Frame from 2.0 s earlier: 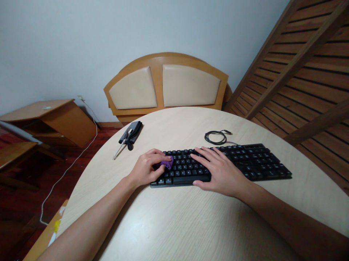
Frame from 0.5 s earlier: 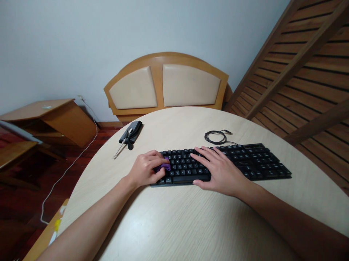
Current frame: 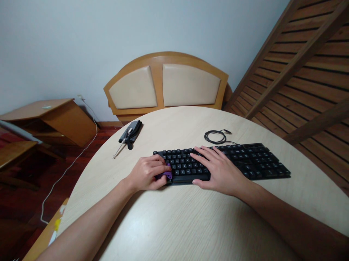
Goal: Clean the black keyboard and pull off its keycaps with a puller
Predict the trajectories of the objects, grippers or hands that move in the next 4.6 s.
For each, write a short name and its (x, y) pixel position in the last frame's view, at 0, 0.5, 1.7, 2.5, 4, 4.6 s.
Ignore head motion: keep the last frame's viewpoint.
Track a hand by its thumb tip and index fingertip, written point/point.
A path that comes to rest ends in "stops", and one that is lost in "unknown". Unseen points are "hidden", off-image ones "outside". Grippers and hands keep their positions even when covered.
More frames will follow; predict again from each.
purple cleaning cloth: (167, 175) (159, 156) (162, 159) (152, 147) (152, 147) (156, 150)
left hand: (166, 173)/(172, 171) (158, 157)/(162, 154) (158, 161)/(164, 157) (149, 150)/(155, 144) (154, 148)/(153, 145) (157, 152)/(156, 149)

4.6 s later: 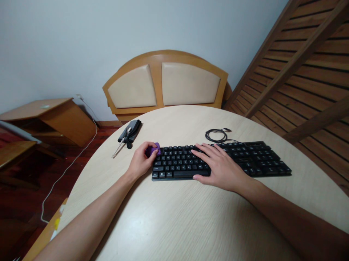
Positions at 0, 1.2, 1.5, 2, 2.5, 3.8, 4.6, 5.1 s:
purple cleaning cloth: (155, 149) (155, 154) (156, 155) (155, 161) (158, 167) (162, 169) (161, 166) (162, 163)
left hand: (157, 150)/(156, 148) (157, 155)/(157, 153) (157, 157)/(159, 156) (158, 162)/(160, 159) (159, 168)/(162, 165) (167, 168)/(170, 167) (162, 170)/(167, 160) (160, 165)/(166, 159)
right hand: (195, 175)/(191, 152) (195, 175)/(192, 151) (195, 175)/(192, 152) (195, 175)/(192, 152) (195, 174)/(192, 151) (209, 174)/(203, 150) stops

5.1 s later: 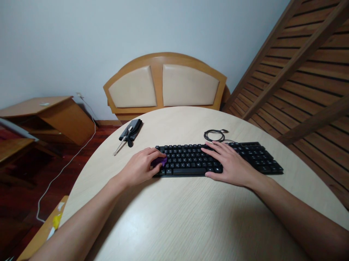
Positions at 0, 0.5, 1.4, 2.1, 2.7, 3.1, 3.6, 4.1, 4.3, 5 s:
purple cleaning cloth: (162, 161) (161, 154) (165, 154) (168, 178) (165, 158) (166, 162) (169, 176) (170, 182) (171, 174) (167, 157)
black keyboard: (214, 159) (212, 161) (209, 163) (209, 163) (209, 162) (208, 163) (208, 163) (208, 163) (207, 163) (206, 166)
left hand: (160, 163)/(166, 157) (162, 157)/(164, 150) (167, 156)/(169, 154) (171, 182)/(175, 178) (167, 161)/(170, 154) (167, 163)/(171, 159) (171, 178)/(176, 175) (175, 185)/(178, 181) (173, 175)/(178, 171) (167, 160)/(171, 155)
right hand: (206, 172)/(201, 150) (204, 174)/(200, 151) (201, 176)/(197, 153) (202, 177)/(197, 153) (202, 177)/(197, 153) (201, 176)/(197, 153) (202, 176)/(197, 153) (202, 175)/(197, 153) (201, 177)/(197, 154) (199, 180)/(194, 156)

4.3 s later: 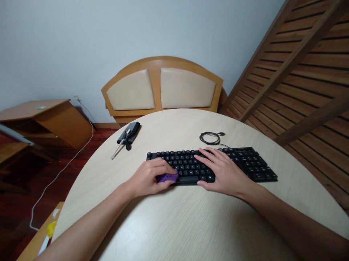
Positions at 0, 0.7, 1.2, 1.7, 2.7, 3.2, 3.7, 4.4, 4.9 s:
purple cleaning cloth: (170, 178) (165, 160) (168, 174) (171, 187) (166, 160) (171, 172) (173, 183) (175, 157) (176, 163)
left hand: (172, 179)/(177, 174) (165, 163)/(170, 158) (170, 176)/(174, 171) (174, 189)/(179, 185) (167, 163)/(171, 159) (172, 173)/(176, 169) (175, 185)/(179, 181) (177, 159)/(179, 156) (177, 165)/(179, 162)

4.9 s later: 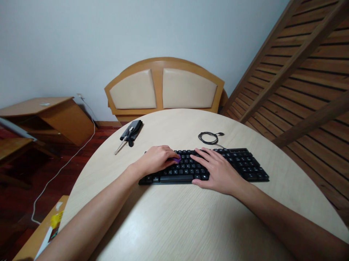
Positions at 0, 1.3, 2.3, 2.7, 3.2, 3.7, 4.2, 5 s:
purple cleaning cloth: (176, 159) (180, 155) (181, 160) (181, 165) (181, 170) (181, 171) (181, 172) (182, 155)
left hand: (177, 161)/(179, 159) (180, 159)/(184, 155) (181, 162)/(185, 160) (180, 168)/(185, 167) (178, 171)/(186, 172) (178, 172)/(186, 173) (178, 175)/(186, 176) (182, 159)/(186, 154)

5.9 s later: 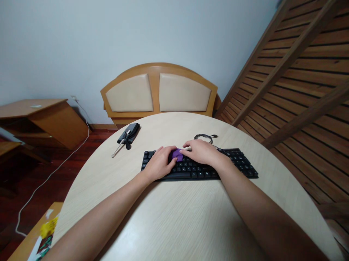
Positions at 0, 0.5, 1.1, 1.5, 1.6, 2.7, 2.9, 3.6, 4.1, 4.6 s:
purple cleaning cloth: (177, 154) (189, 142) (181, 153) (181, 153) (182, 153) (181, 155) (181, 156) (184, 167) (188, 175) (177, 157)
left hand: (176, 159)/(178, 149) (174, 157)/(175, 149) (173, 157)/(173, 153) stops
right hand: (181, 151)/(183, 149) (190, 140)/(190, 137) (182, 153)/(175, 152) (184, 154)/(179, 154) (186, 153)/(180, 155) (182, 154)/(181, 155) (181, 156)/(182, 158) (186, 166)/(186, 170) (191, 172)/(188, 176) (180, 158)/(175, 158)

